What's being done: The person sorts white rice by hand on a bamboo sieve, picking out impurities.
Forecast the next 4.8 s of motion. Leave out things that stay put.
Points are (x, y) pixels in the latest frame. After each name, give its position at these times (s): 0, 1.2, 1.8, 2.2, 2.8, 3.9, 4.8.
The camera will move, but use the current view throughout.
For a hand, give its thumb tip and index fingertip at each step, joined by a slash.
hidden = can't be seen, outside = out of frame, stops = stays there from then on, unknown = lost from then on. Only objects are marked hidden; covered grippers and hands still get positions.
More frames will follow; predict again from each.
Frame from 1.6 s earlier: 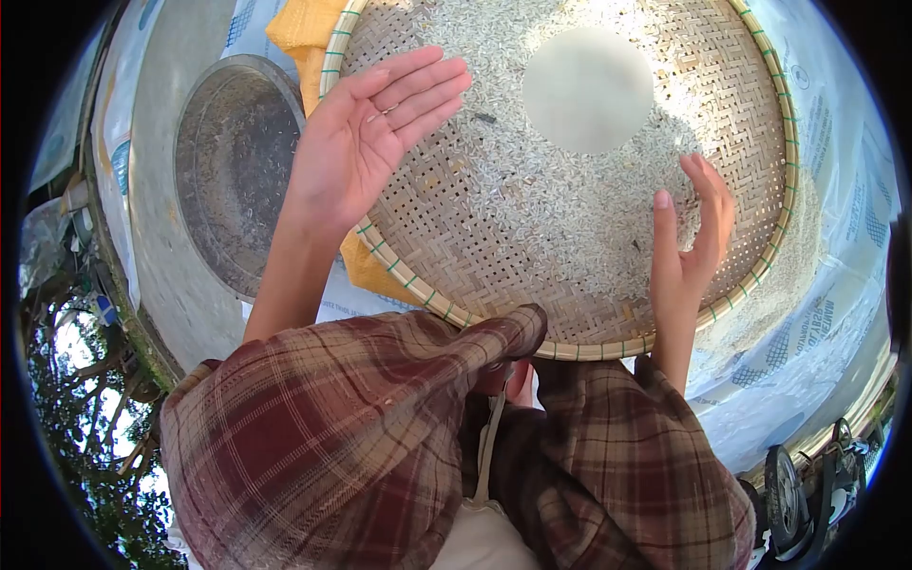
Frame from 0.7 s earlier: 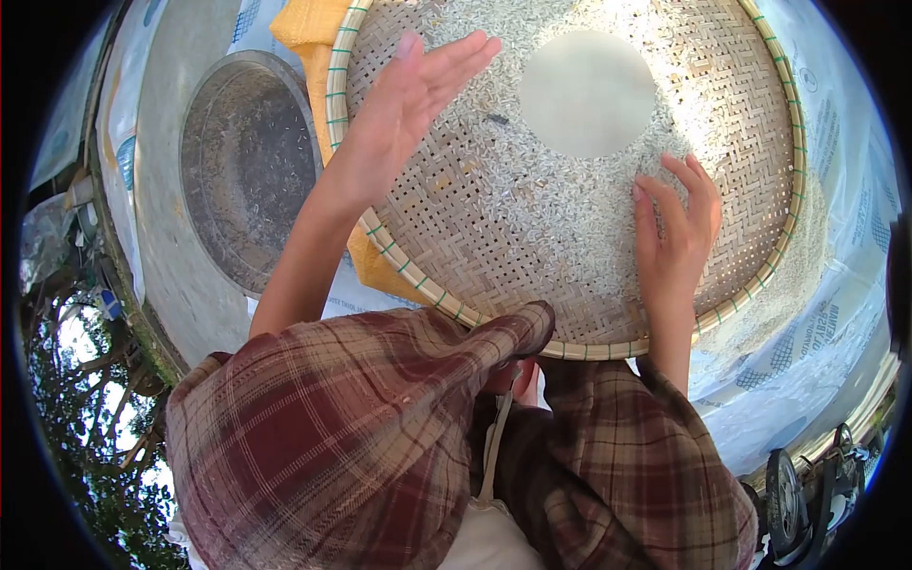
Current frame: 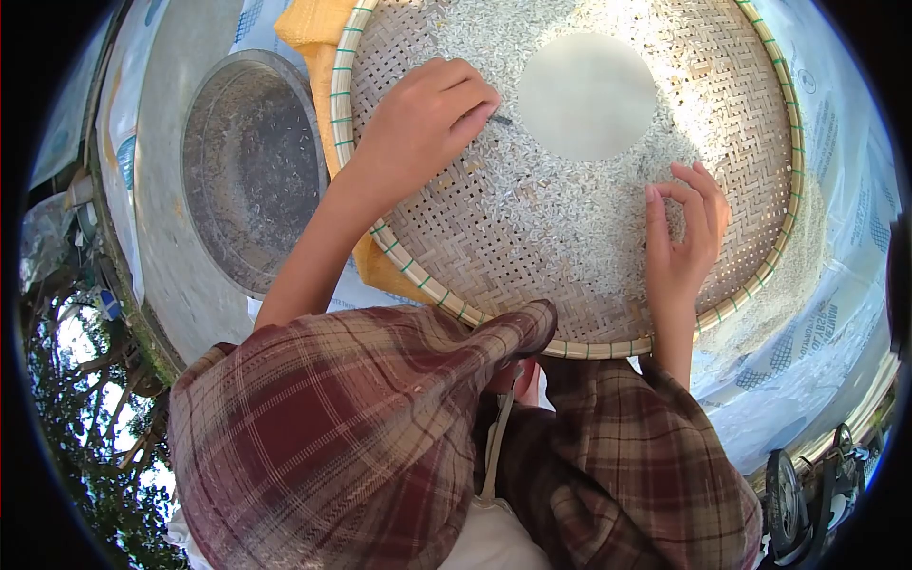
left hand: (487, 110)/(493, 97) (486, 115)/(489, 100) (250, 130)/(240, 117) (495, 106)/(499, 94) (492, 106)/(493, 96) (399, 59)/(391, 49) (578, 120)/(570, 111)
right hand: (651, 193)/(658, 188) (515, 101)/(513, 84) (595, 132)/(606, 104) (646, 196)/(668, 176) (635, 201)/(651, 176) (632, 206)/(646, 179) (629, 211)/(629, 192)

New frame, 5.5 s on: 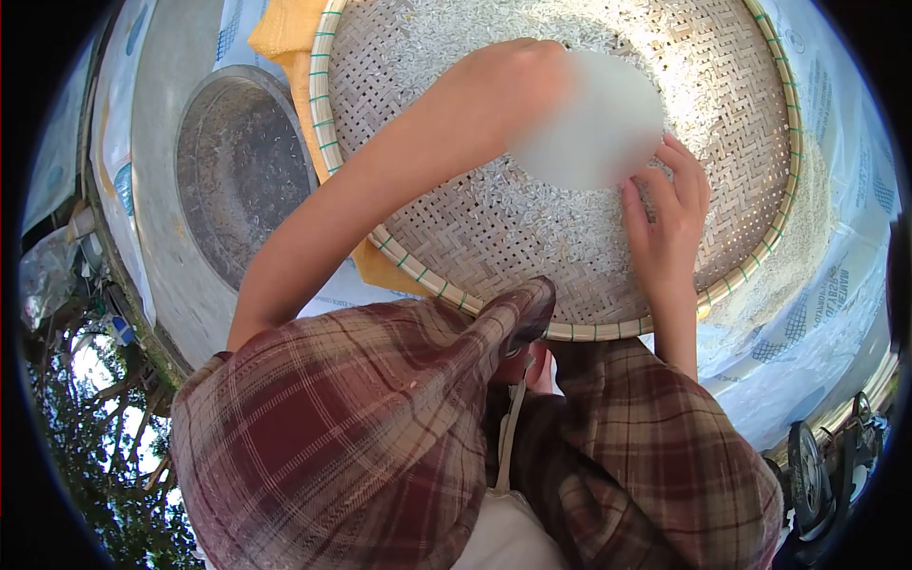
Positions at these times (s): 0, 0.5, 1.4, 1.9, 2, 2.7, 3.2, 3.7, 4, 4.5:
left hand: (551, 97)/(548, 87) (559, 96)/(551, 88) (558, 79)/(577, 84) (211, 141)/(218, 130) (222, 146)/(229, 136) (585, 164)/(593, 153) (584, 170)/(591, 166) (589, 151)/(595, 138) (602, 162)/(611, 150) (591, 174)/(601, 165)
right hand: (625, 181)/(629, 173) (640, 174)/(646, 174) (564, 132)/(581, 107) (660, 153)/(679, 128) (648, 157)/(667, 133) (638, 168)/(642, 150) (640, 169)/(640, 155) (649, 166)/(654, 159) (654, 160)/(661, 154) (661, 158)/(668, 159)

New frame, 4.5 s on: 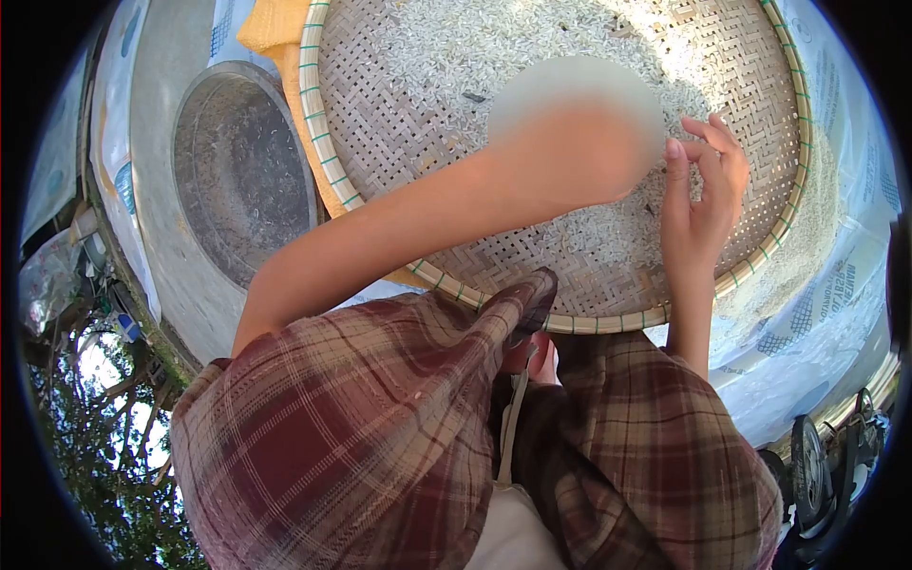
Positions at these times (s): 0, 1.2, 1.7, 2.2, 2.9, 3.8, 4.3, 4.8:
left hand: (592, 162)/(602, 152) (589, 190)/(602, 181) (597, 146)/(601, 145) (559, 128)/(561, 128) (569, 159)/(579, 147) (470, 77)/(503, 80) (515, 98)/(550, 107) (239, 103)/(259, 87)
right hand: (665, 146)/(673, 146) (644, 161)/(644, 149) (653, 160)/(656, 156) (664, 145)/(669, 141) (667, 147)/(674, 141) (594, 138)/(612, 98) (570, 148)/(553, 120) (683, 146)/(699, 88)

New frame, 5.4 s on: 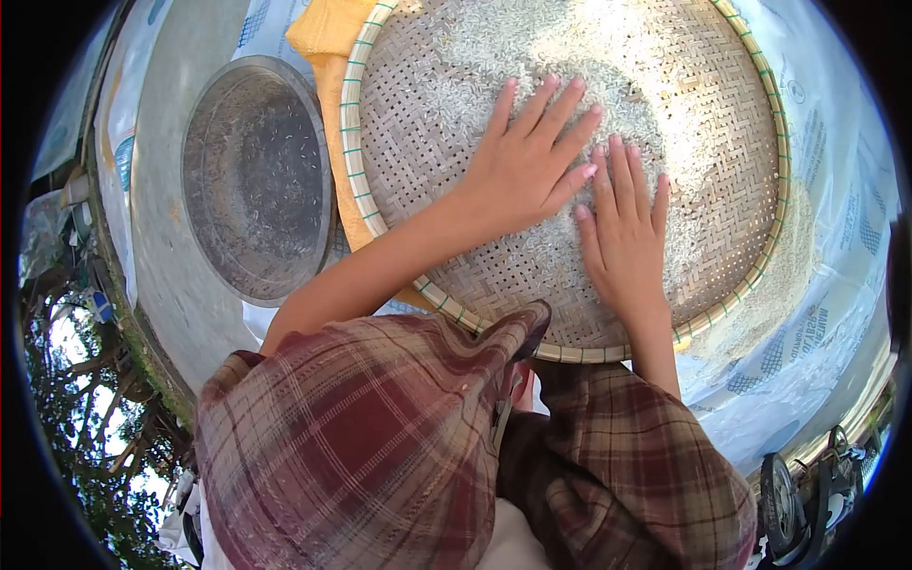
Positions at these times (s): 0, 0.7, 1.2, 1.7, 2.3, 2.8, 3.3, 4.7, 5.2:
round woven bamboo sieve: (566, 147) (580, 128) (584, 111) (585, 103) (543, 93) (577, 112) (564, 108) (553, 137) (553, 137)
left hand: (586, 172)/(598, 117) (372, 113)/(347, 109) (348, 90)/(336, 78) (349, 72)/(328, 54) (317, 86)/(300, 71) (351, 92)/(332, 73) (342, 89)/(323, 72) (584, 40)/(589, 31) (567, 58)/(576, 27)
right hand: (583, 207)/(599, 150) (738, 266)/(745, 263) (754, 276)/(759, 261) (758, 265)/(760, 257) (736, 250)/(743, 238) (765, 272)/(767, 264) (760, 263)/(761, 255) (661, 107)/(670, 72) (673, 119)/(689, 81)

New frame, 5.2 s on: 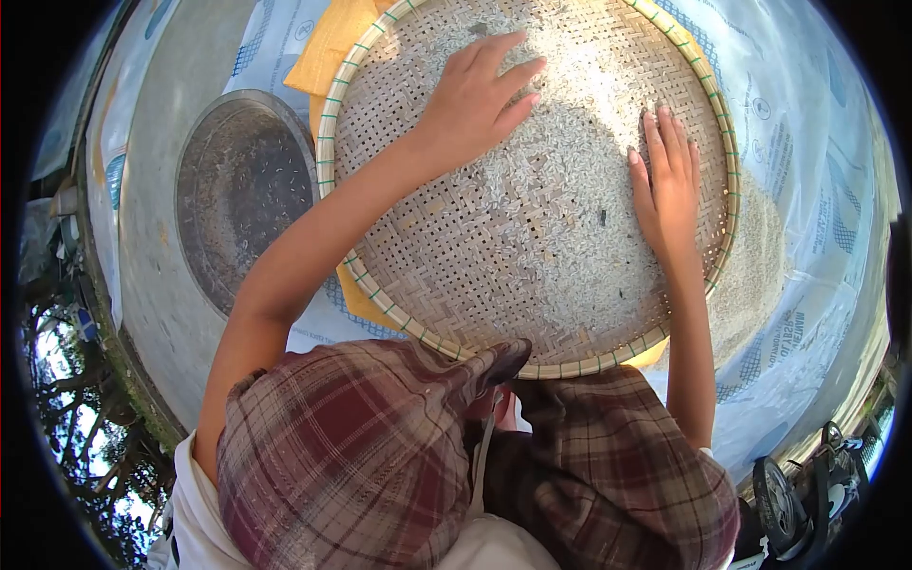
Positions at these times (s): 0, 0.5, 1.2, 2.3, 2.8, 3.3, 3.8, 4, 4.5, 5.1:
left hand: (535, 103)/(544, 73) (525, 209)/(556, 165) (517, 205)/(541, 154) (502, 159)/(513, 149) (507, 159)/(506, 145) (531, 174)/(540, 166) (550, 178)/(556, 164) (555, 200)/(558, 190) (550, 180)/(550, 172) (238, 148)/(233, 150)

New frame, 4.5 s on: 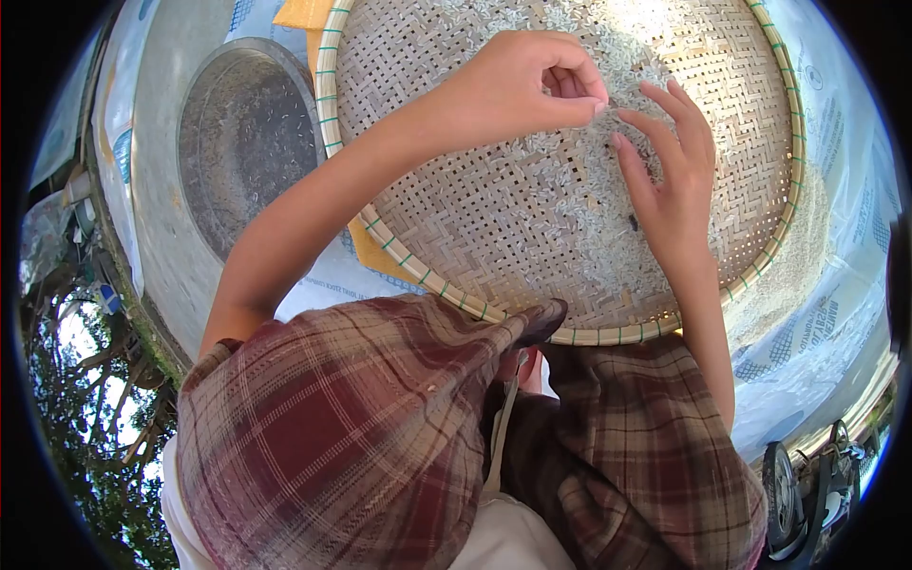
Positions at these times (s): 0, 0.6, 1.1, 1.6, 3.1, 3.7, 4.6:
left hand: (598, 113)/(597, 104) (232, 99)/(227, 102) (565, 54)/(558, 43) (610, 86)/(607, 72) (330, 29)/(328, 33) (289, 37)/(270, 41) (579, 205)/(594, 196)
right hand: (622, 141)/(625, 114) (609, 170)/(614, 138) (639, 102)/(642, 69) (628, 100)/(633, 73) (639, 139)/(642, 106) (655, 119)/(671, 75) (655, 223)/(685, 156)

